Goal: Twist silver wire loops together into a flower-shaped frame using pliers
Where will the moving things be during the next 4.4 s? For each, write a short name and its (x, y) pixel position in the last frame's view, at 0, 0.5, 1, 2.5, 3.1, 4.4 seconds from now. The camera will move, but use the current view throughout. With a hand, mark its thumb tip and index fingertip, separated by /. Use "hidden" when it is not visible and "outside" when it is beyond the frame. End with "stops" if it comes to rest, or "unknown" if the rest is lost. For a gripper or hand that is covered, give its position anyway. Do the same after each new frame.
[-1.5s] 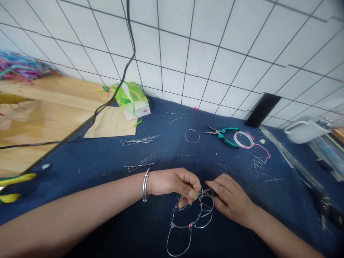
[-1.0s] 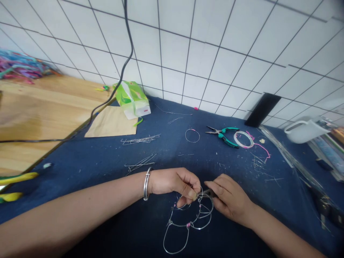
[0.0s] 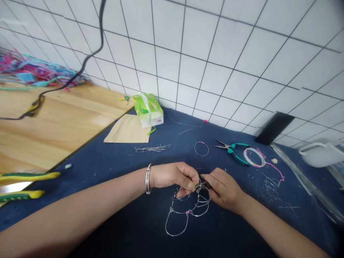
silver wire flower frame: (188, 206) (188, 207) (192, 206) (175, 248) (200, 201) (202, 208)
yellow-handled pliers: (206, 184) (208, 186) (210, 183) (204, 216) (211, 176) (216, 175)
left hand: (194, 188)/(194, 189) (196, 191)/(194, 192) (198, 187)/(196, 188) (195, 232)/(185, 232) (201, 180)/(200, 183) (201, 186)/(207, 190)
right hand: (208, 190)/(202, 177) (210, 190)/(203, 178) (212, 188)/(206, 175) (211, 209)/(200, 204) (215, 180)/(210, 171) (218, 190)/(219, 195)

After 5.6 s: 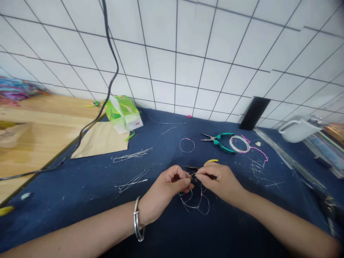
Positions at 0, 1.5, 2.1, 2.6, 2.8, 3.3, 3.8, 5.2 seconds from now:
silver wire flower frame: (193, 196) (191, 201) (191, 201) (192, 207) (195, 206) (192, 212) (193, 212) (193, 206)
left hand: (191, 179)/(185, 181) (190, 184)/(194, 181) (191, 178)/(196, 179) (191, 177)/(197, 184) (194, 187)/(197, 187) (196, 189)/(195, 193) (196, 190)/(193, 189) (195, 192)/(194, 187)
right hand: (200, 175)/(197, 181) (202, 195)/(197, 190) (204, 190)/(200, 188) (208, 186)/(209, 195) (210, 184)/(211, 192) (201, 190)/(211, 203) (203, 185)/(210, 200) (207, 188)/(203, 190)

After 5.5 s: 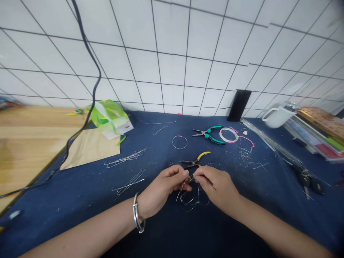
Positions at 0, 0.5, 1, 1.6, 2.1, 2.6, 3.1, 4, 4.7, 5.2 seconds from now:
silver wire flower frame: (191, 194) (189, 203) (191, 199) (193, 201) (192, 200) (191, 200) (191, 199) (194, 201) (192, 205) (192, 197)
left hand: (188, 173)/(188, 179) (190, 185)/(188, 180) (188, 180)/(186, 178) (187, 181)/(188, 179) (187, 178)/(186, 178) (188, 177)/(187, 177) (187, 176)/(185, 176) (191, 186)/(191, 182) (191, 186)/(192, 190) (190, 183)/(189, 187)
right hand: (199, 177)/(195, 181) (195, 186)/(189, 187) (200, 185)/(196, 187) (198, 182)/(198, 185) (195, 181)/(196, 185) (198, 180)/(198, 184) (196, 183)/(198, 188) (199, 179)/(196, 183) (201, 188)/(193, 188) (200, 186)/(194, 187)

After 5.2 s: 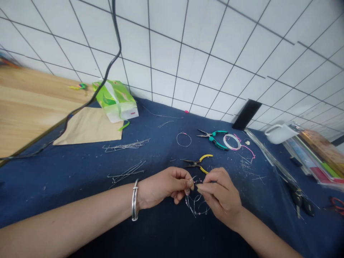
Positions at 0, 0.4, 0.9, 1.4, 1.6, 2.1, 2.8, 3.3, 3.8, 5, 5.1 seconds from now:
silver wire flower frame: (196, 199) (197, 198) (197, 200) (197, 200) (196, 201) (198, 202) (198, 202) (198, 202) stops
left hand: (195, 184)/(193, 189) (198, 186)/(194, 190) (198, 187)/(196, 190) (198, 188)/(199, 185) (198, 188)/(197, 186) (197, 190)/(195, 188) (198, 189)/(197, 186) (196, 192)/(196, 189) (198, 194)/(197, 187) (200, 192)/(198, 187) (200, 191)/(197, 188)
right hand: (205, 190)/(200, 190) (206, 187)/(201, 185) (206, 188)/(200, 191) (206, 188)/(201, 192) (205, 189)/(200, 193) (207, 190)/(200, 193) (206, 191)/(200, 193) (207, 192)/(201, 195) stops

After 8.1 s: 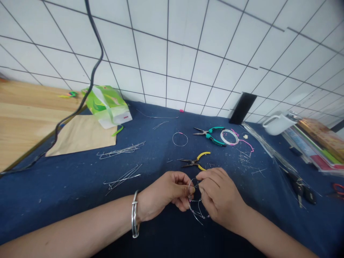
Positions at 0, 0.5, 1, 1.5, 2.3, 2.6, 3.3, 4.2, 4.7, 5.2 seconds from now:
silver wire flower frame: (196, 202) (195, 203) (193, 203) (193, 214) (193, 211) (195, 208) (198, 212) (195, 218) (193, 214) (196, 214)
left hand: (196, 191)/(194, 190) (199, 192)/(191, 183) (192, 190)/(188, 187) (198, 201)/(195, 196) (195, 195)/(192, 192) (196, 195)/(190, 191) (195, 197)/(190, 194) (200, 204)/(196, 198) (198, 201)/(192, 197) (197, 201)/(192, 197)
right hand: (205, 189)/(201, 192) (201, 189)/(202, 193) (201, 191)/(199, 191) (204, 197)/(201, 198) (204, 212)/(195, 201) (207, 207)/(199, 196) (205, 201)/(201, 198) (201, 196)/(201, 203) (198, 203)/(198, 194) (206, 205)/(200, 197)

